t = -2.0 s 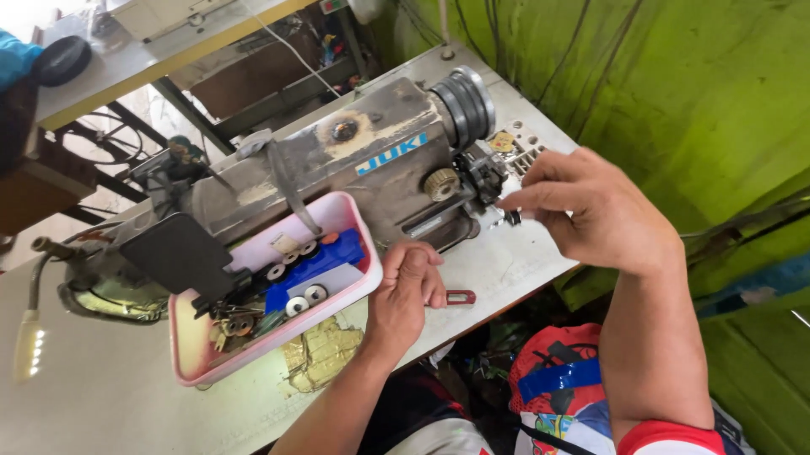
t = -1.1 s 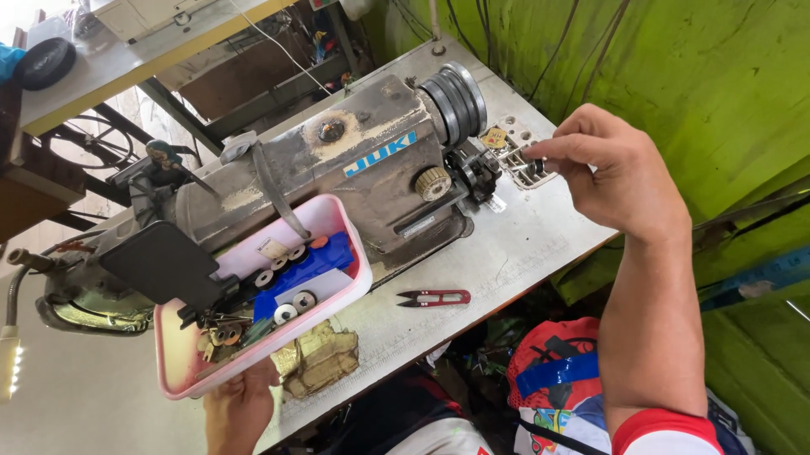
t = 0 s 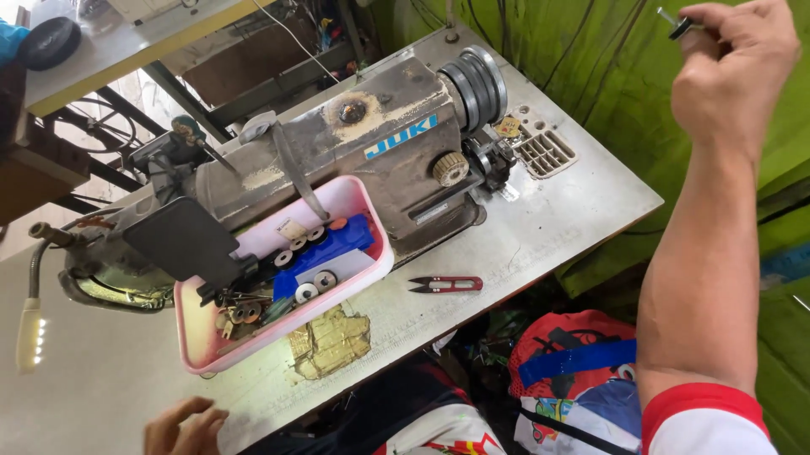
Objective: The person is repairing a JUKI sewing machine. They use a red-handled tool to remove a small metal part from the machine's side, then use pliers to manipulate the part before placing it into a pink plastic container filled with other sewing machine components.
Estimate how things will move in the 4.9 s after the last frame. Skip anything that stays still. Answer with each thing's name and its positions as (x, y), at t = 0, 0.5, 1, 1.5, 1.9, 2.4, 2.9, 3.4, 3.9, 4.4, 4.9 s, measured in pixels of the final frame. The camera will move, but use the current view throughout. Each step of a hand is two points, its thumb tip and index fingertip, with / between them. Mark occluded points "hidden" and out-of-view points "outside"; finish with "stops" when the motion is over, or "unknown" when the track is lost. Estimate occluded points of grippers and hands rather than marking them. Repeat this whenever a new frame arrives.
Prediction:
metal bobbin with black thread: (681, 27) (701, 11) (626, 34) (488, 146) (493, 138) (510, 146) (507, 130) (485, 114) hidden hidden hidden
thin metal pin: (667, 16) (640, 20) (611, 24) (469, 144) (480, 138) (495, 147) hidden hidden hidden hidden hidden
right hand: (702, 34)/(681, 13) (702, 5)/outside (645, 40)/(628, 23) (516, 136)/(483, 125) (489, 126)/(480, 122) (504, 135)/(497, 132) (507, 127)/(500, 120) (488, 107)/(485, 100) (491, 108)/(487, 113) (490, 111)/(489, 119) (490, 109)/(487, 122)

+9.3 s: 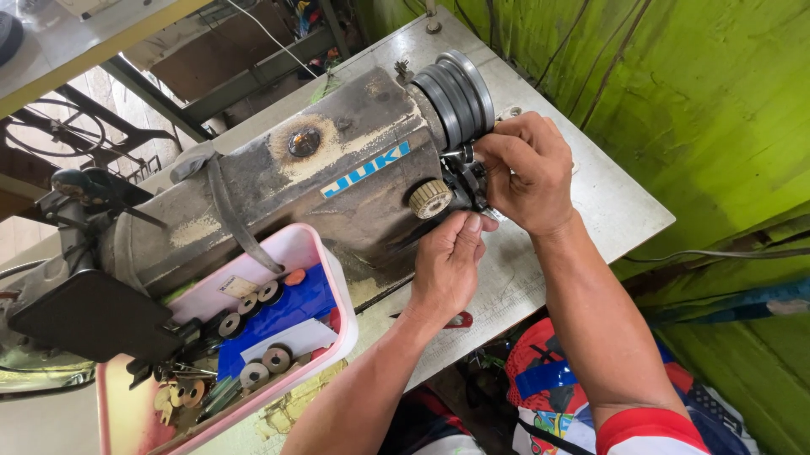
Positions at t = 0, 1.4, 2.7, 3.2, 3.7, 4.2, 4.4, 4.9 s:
metal bobbin with black thread: hidden hidden (567, 205) (457, 339) (369, 396) (299, 403) (277, 405) (268, 405)
red-handled thread snips: (457, 320) (457, 320) (457, 320) (457, 320) (457, 320) (457, 320) (457, 320) (425, 291)
thin metal pin: hidden hidden hidden (435, 339) (352, 400) (401, 359) (436, 306) (404, 333)
left hand: (476, 219)/(499, 229) (471, 222)/(492, 232) (276, 376)/(274, 346) (411, 387)/(430, 384) (307, 434)/(306, 376) (303, 408)/(291, 390) (289, 410)/(278, 391) (276, 422)/(266, 404)
right hand: (482, 136)/(477, 152) (484, 134)/(478, 152) (591, 204)/(564, 187) (483, 316)/(441, 328) (378, 372)/(358, 384) (402, 357)/(377, 332) (438, 307)/(419, 290) (427, 303)/(414, 295)

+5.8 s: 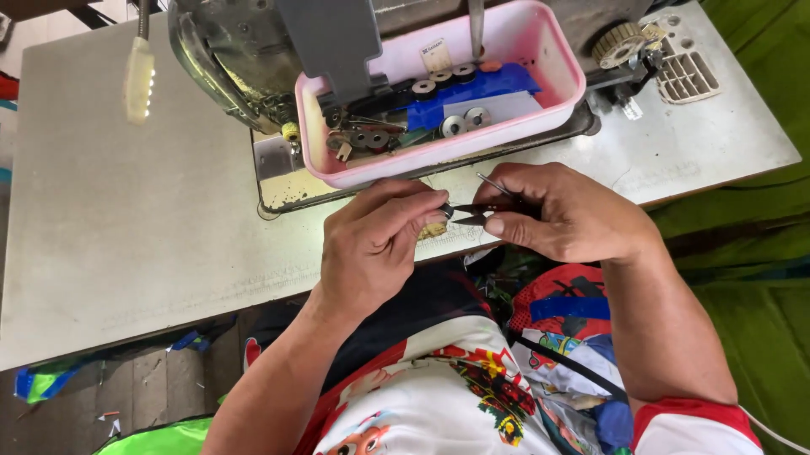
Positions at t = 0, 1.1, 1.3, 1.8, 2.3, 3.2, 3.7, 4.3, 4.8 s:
metal bobbin with black thread: (445, 210) (434, 220) (429, 218) (428, 219) (381, 208) hidden hidden hidden hidden
red-handled thread snips: (491, 214) (485, 206) (495, 195) (479, 208) (501, 183) hidden hidden hidden (575, 148)
thin metal pin: (494, 185) (493, 195) (489, 198) (480, 206) hidden hidden hidden hidden (507, 214)
empty silver bobbin: (454, 126) (454, 126) (454, 126) (454, 126) (454, 126) hidden hidden (469, 116) (479, 98)
left hand: (430, 205)/(445, 195) (428, 208)/(436, 206) (418, 211)/(425, 204) (404, 205)/(425, 205) (362, 202)/(376, 199) (474, 96)/(489, 50) (460, 101)/(489, 108) (447, 110)/(468, 115) (479, 104)/(483, 105)
right hand: (482, 219)/(480, 218) (487, 202)/(495, 226) (499, 214)/(487, 215) (483, 234)/(479, 212) (502, 204)/(496, 202) (539, 179)/(572, 155) (552, 167)/(577, 154) (505, 215)/(517, 193) (495, 212)/(495, 208)

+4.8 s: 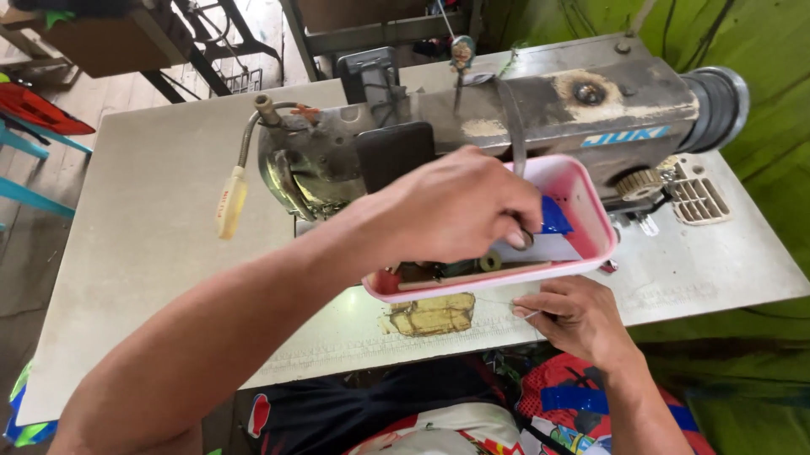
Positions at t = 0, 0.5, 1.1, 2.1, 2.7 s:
empty silver bobbin: (523, 238) (515, 237) (506, 237) (496, 376) hidden
left hand: (523, 242)/(526, 243) (475, 249)/(490, 272) (490, 230)/(498, 242) (501, 359)/(511, 381) (517, 289)/(526, 291)
right hand: (520, 310)/(519, 307) (524, 309)/(518, 305) (523, 305)/(520, 301) (581, 328)/(580, 331) (654, 375)/(642, 369)

